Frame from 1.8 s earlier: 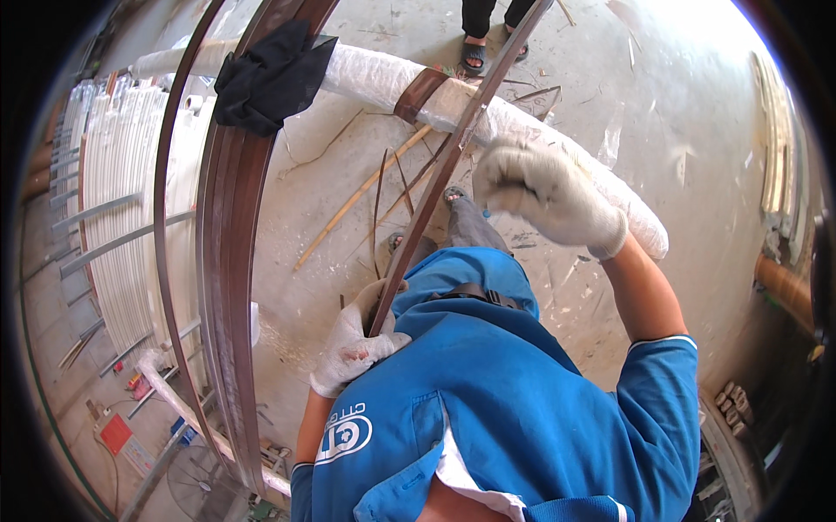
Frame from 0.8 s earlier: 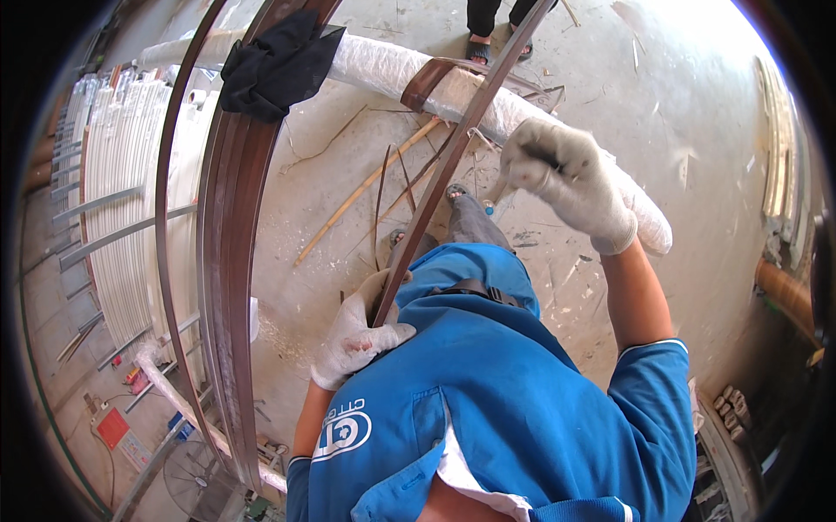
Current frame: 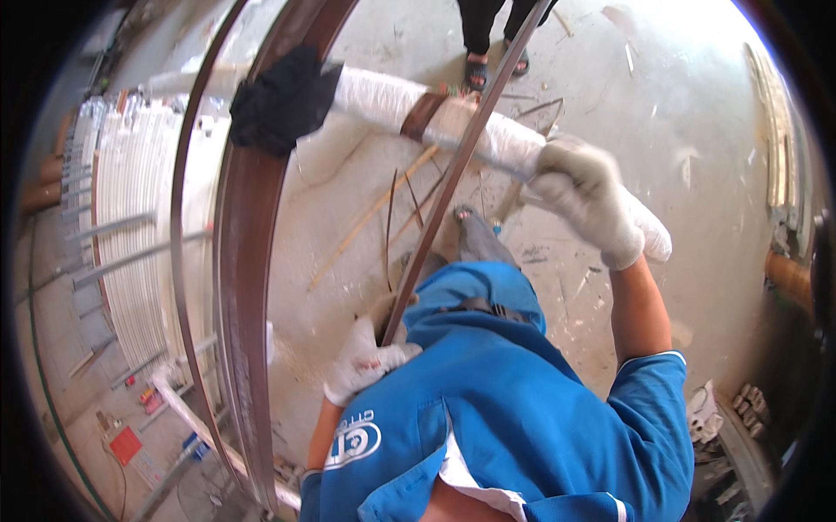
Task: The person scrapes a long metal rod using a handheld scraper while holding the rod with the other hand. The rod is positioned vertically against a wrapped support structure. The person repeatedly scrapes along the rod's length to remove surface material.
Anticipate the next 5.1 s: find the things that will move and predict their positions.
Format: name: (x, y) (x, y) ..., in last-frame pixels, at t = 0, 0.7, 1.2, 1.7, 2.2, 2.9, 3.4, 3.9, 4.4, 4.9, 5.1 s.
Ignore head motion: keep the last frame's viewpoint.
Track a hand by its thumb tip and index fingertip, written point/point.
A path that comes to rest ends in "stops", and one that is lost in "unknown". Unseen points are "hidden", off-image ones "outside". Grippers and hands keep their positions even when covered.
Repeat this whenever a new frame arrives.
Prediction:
long brown metal rod: (460, 159) (445, 121) (452, 121) (432, 118) (439, 115) (428, 120) (463, 118) (462, 143) stops
black handheld scraper blade: hidden hidden hidden (601, 52) (566, 29) (529, 18) (535, 26) (543, 34) (550, 44) (577, 44) hidden
left hand: (413, 353)/(409, 303) (373, 348)/(381, 298) (376, 339)/(377, 300) (347, 359)/(323, 341) (328, 369)/(304, 352) (351, 337)/(342, 322) (358, 350)/(358, 334) (362, 349)/(362, 333) (371, 351)/(359, 330) stops
right hand: (533, 187)/(536, 170) (580, 96)/(576, 57) (508, 76)/(481, 44) (587, 44)/(570, 43) (537, 15)/(539, 20) (508, 8)/(504, 24) outside (528, 9)/outside (526, 46)/(531, 56) (569, 17)/(559, 3) (543, 12)/outside

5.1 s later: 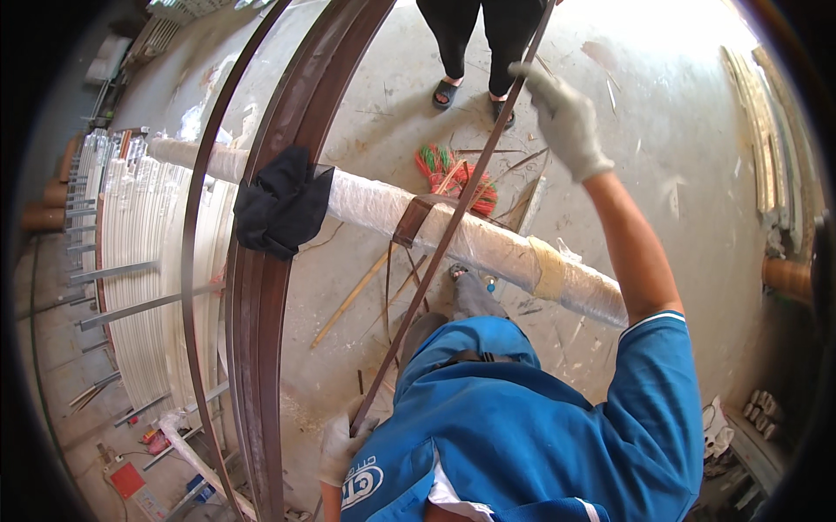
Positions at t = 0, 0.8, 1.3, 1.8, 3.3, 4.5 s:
long brown metal rod: (453, 226) (465, 228) (442, 215) (453, 198) (445, 198) (449, 223)
black handheld scraper blade: hidden hidden hidden hidden (492, 99) (491, 163)
left hand: (376, 422)/(367, 405) (382, 422)/(357, 395) (361, 420)/(361, 400) (365, 418)/(369, 406) (359, 421)/(348, 424) (408, 340)/(390, 304)
right hand: (522, 100)/(502, 77) (529, 181)/(498, 173) (501, 149)/(476, 129) (487, 189)/(450, 169) (477, 104)/(484, 94) (467, 190)/(482, 152)

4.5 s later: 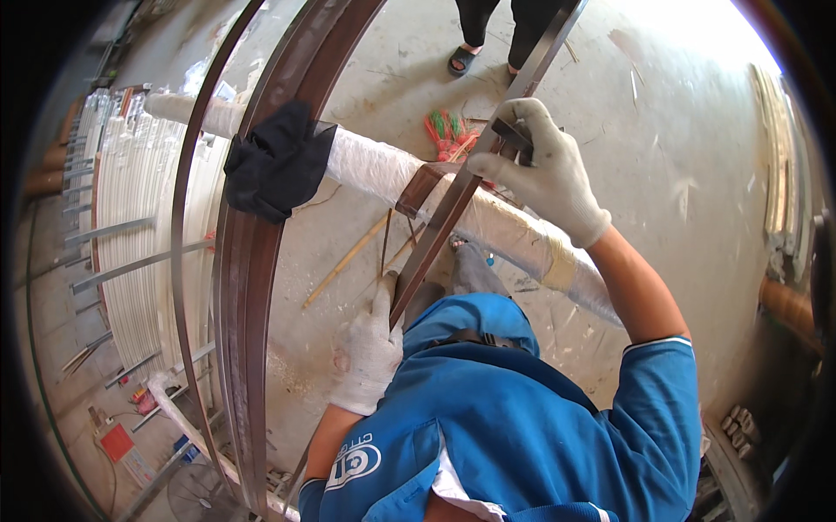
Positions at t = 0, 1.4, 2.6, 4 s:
black handheld scraper blade: (512, 137) (544, 119) (557, 144) (557, 81)
right hand: (482, 162)/(503, 124) (519, 127)/(511, 137) (513, 146)/(513, 117) (529, 80)/(519, 62)

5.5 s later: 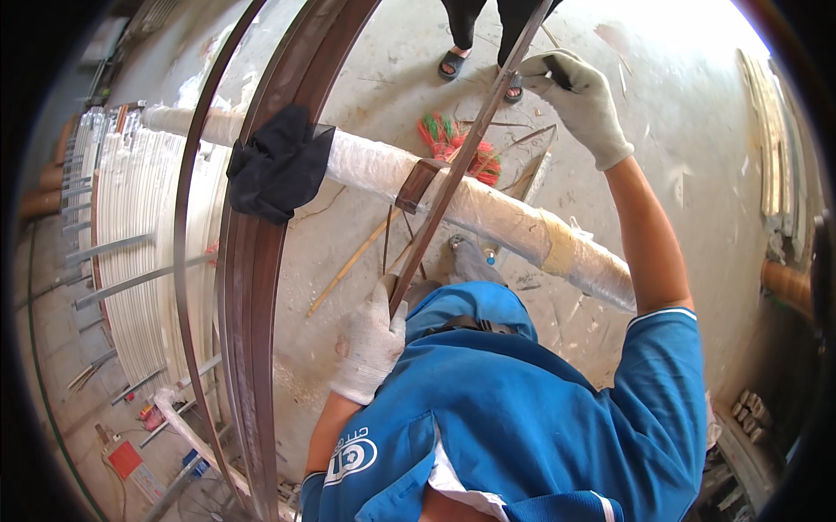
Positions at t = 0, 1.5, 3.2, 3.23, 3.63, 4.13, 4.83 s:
black handheld scraper blade: (558, 73) (504, 74) hidden hidden (541, 91) (527, 90) (537, 70)
right hand: (524, 79)/(516, 64) (523, 71)/(515, 59) (495, 163)/(485, 139) (496, 156)/(486, 130) (513, 89)/(506, 66) (519, 86)/(512, 72) (507, 60)/(503, 64)

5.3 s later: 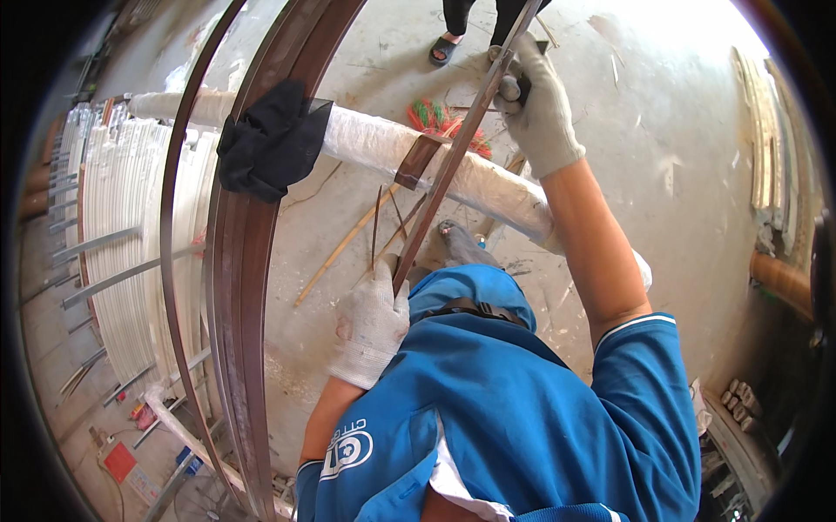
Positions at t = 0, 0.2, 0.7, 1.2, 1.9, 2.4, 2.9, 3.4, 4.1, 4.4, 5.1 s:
long brown metal rod: (453, 157) (454, 158) (453, 158) (452, 161) (450, 164) (449, 163) (449, 166) (447, 163) (448, 165) (447, 161) (439, 168)
black handheld scraper blade: (530, 72) (535, 47) (538, 56) (545, 59) (516, 68) (543, 77) (512, 92) (511, 85) (505, 89) (528, 72) (497, 119)
right hand: (509, 43)/(506, 40) (506, 32)/(512, 38) (510, 48)/(505, 40) (514, 58)/(511, 34) (497, 78)/(492, 86) (511, 76)/(504, 49) (475, 105)/(478, 100) (479, 91)/(479, 93) (488, 95)/(489, 102) (498, 79)/(492, 91) (501, 96)/(477, 86)

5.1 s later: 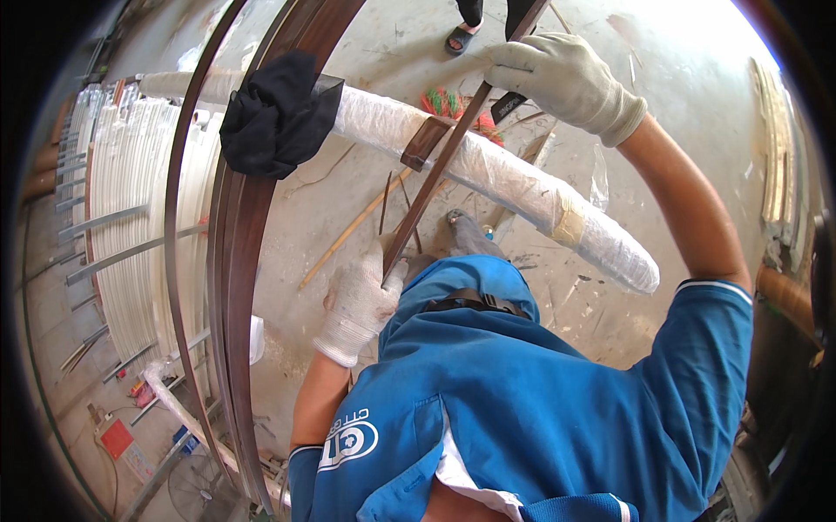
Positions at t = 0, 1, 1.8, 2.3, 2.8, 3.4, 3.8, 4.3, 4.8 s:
long brown metal rod: (447, 151) (455, 151) (455, 153) (453, 153) (455, 154) (459, 156) (467, 149) (480, 122) (480, 121)
black handheld scraper blade: (508, 104) (558, 60) (563, 17) (494, 88) (563, 45) (492, 91) (556, 45) (523, 63) (557, 29)
right hand: (512, 82)/(488, 71) (534, 55)/(525, 39) (528, 28)/(513, 25) (516, 77)/(504, 62) (538, 45)/(534, 34) (521, 79)/(510, 68) (532, 63)/(524, 55) (505, 59)/(501, 54) (535, 41)/(532, 44)

